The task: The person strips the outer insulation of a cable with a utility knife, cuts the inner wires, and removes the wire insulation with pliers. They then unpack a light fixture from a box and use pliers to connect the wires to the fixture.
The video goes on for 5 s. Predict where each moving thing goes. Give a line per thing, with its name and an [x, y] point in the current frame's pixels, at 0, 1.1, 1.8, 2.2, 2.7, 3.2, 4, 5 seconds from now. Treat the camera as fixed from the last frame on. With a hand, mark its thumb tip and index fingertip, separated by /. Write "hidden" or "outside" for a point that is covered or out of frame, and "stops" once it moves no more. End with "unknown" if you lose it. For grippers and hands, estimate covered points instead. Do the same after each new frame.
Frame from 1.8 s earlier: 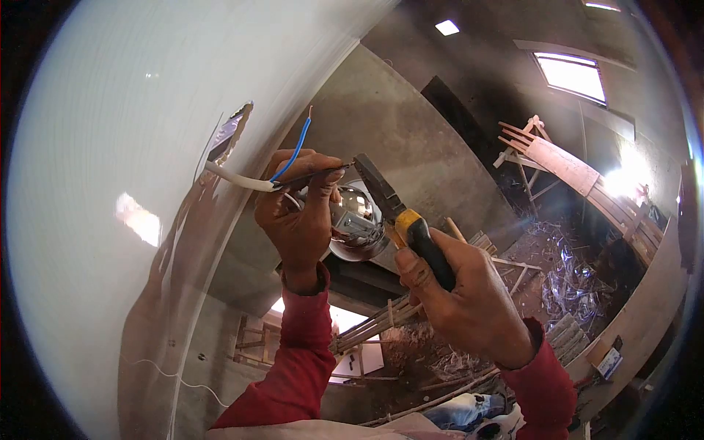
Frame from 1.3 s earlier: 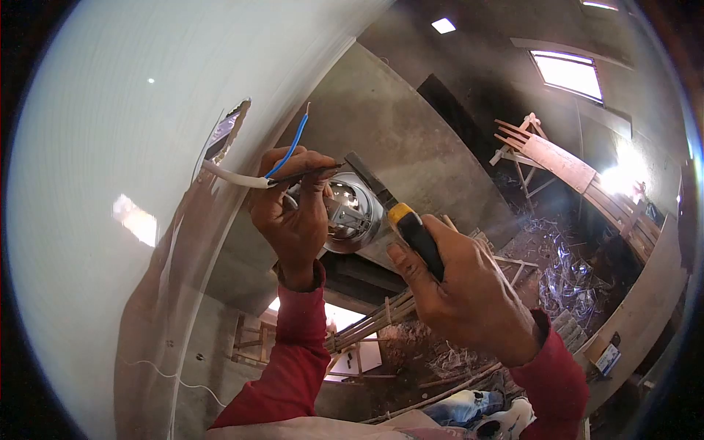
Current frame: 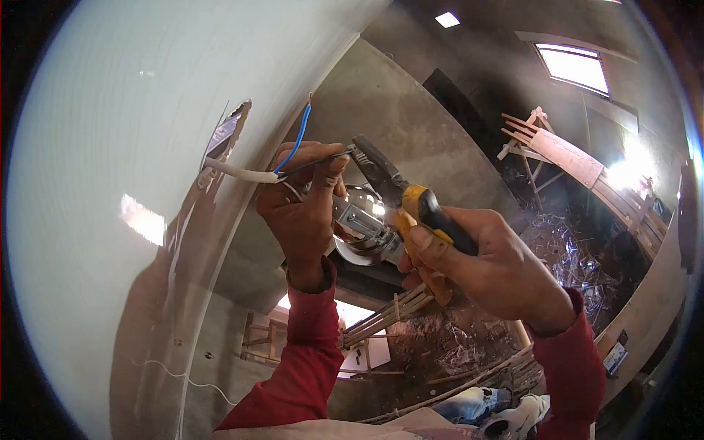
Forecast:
yellow and black pliers: [410, 210] [421, 218] [422, 213] [418, 208] [433, 201] [441, 186] [443, 180] [435, 150]
chrome recessed light fixture: [362, 225] [372, 222] [375, 216] [377, 212] [387, 217] [388, 215] [390, 215] [391, 209]
white cable with blue and black wires: [268, 177] [267, 179] [269, 178] [272, 179] [262, 178] [274, 167] [279, 165] [283, 146]
left hand: [342, 156]/[333, 147] [346, 155]/[337, 149] [346, 152]/[342, 149] [347, 152]/[339, 146] [347, 151]/[336, 144] [351, 142]/[344, 132] [356, 140]/[347, 129] [355, 122]/[349, 120]
right hand: [414, 230]/[418, 252] [434, 239]/[428, 260] [427, 237]/[439, 263] [424, 232]/[433, 263] [432, 237]/[443, 223] [446, 218]/[461, 191] [448, 210]/[461, 181] [473, 177]/[480, 162]

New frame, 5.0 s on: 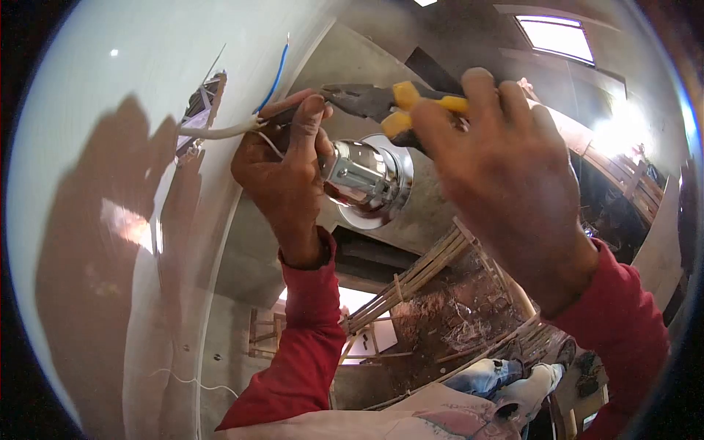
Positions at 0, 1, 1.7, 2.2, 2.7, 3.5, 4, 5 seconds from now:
yellow and black pliers: [405, 111] [395, 155] [402, 155] [398, 140] [403, 135] [452, 132] [460, 155] [431, 174]
chrome recessed light fixture: [366, 179] [356, 183] [357, 180] [357, 174] [362, 170] [376, 178] [392, 202] [336, 209]
white cable with blue and black wires: [248, 126] [253, 134] [255, 135] [253, 129] [255, 130] [253, 139] [251, 146] [231, 116]
left hand: [318, 93]/[313, 93] [322, 106]/[313, 95] [323, 106]/[314, 96] [321, 98]/[311, 87] [322, 99]/[312, 89] [319, 114]/[302, 101] [304, 151]/[330, 121] [271, 127]/[264, 126]
right hand: [449, 136]/[455, 119] [400, 160]/[406, 201] [401, 166]/[415, 203] [395, 164]/[413, 193] [399, 160]/[418, 184] [439, 172]/[452, 170] [423, 187]/[440, 190] [387, 209]/[403, 208]

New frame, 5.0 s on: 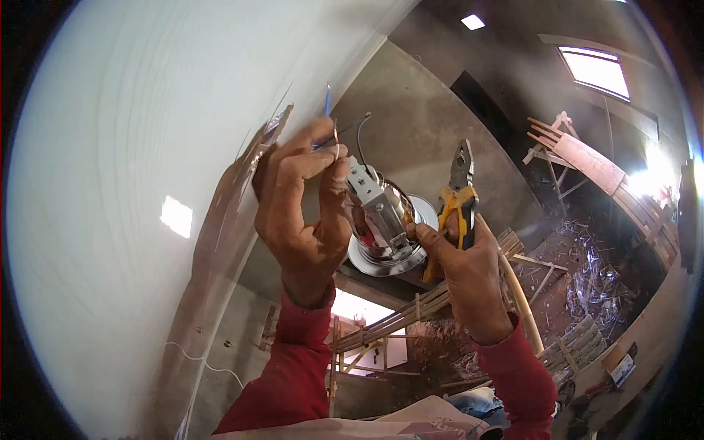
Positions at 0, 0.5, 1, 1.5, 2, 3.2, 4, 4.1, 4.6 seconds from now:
yellow and black pliers: [458, 202] [448, 202] [467, 142] [435, 141] [428, 154] [437, 174] [434, 181] [435, 181] [436, 192]
chrome recessed light fixture: [382, 220] [377, 221] [419, 227] [406, 231] [396, 243] [397, 245] [393, 245] [393, 242] [398, 238]
white cable with blue and black wires: [318, 141] [273, 162] [274, 167] [277, 169] [274, 171] stops
left hand: [347, 154]/[343, 153] [341, 151]/[331, 147] [341, 168]/[331, 157] [340, 180]/[332, 169] [335, 185]/[329, 175] [334, 183]/[328, 169] [333, 186]/[322, 181] [335, 185]/[323, 178] [343, 178]/[335, 170]
right hand: [420, 225]/[433, 226] [411, 228]/[425, 228] [469, 166]/[474, 138] [449, 163]/[453, 137] [438, 184]/[445, 161] [443, 201]/[457, 186] [442, 205]/[455, 187] [444, 206]/[457, 187] [453, 215]/[465, 191]

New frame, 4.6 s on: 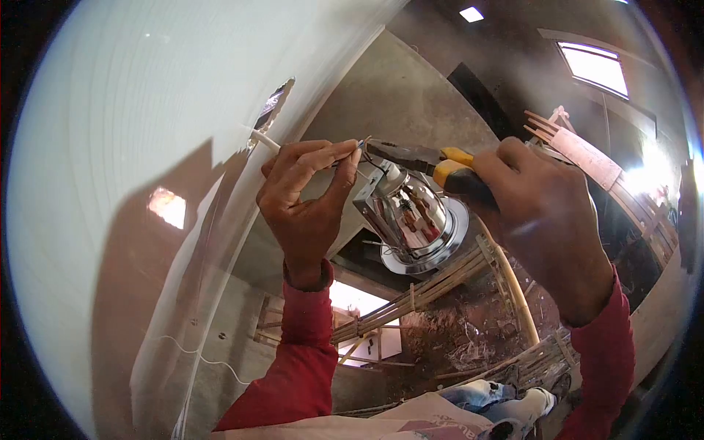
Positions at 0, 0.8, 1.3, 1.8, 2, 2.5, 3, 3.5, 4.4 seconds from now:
yellow and black pliers: [452, 167] [446, 137] [447, 164] [443, 149] [424, 133] [460, 163] [489, 135] [464, 139] [463, 165]
left hand: [353, 153]/[346, 143] [345, 157]/[338, 150] [353, 146]/[346, 136] [357, 153]/[354, 143] [356, 154]/[357, 144] [350, 163]/[350, 162] [350, 164]/[348, 163] [349, 156]/[346, 151] [358, 156]/[355, 155]
right hand: [470, 191]/[482, 167] [476, 155]/[480, 131] [473, 217]/[482, 136] [485, 188]/[465, 118] [472, 156]/[466, 100] [474, 135]/[494, 168] [509, 171]/[508, 120] [504, 148]/[503, 125] [480, 182]/[513, 181]

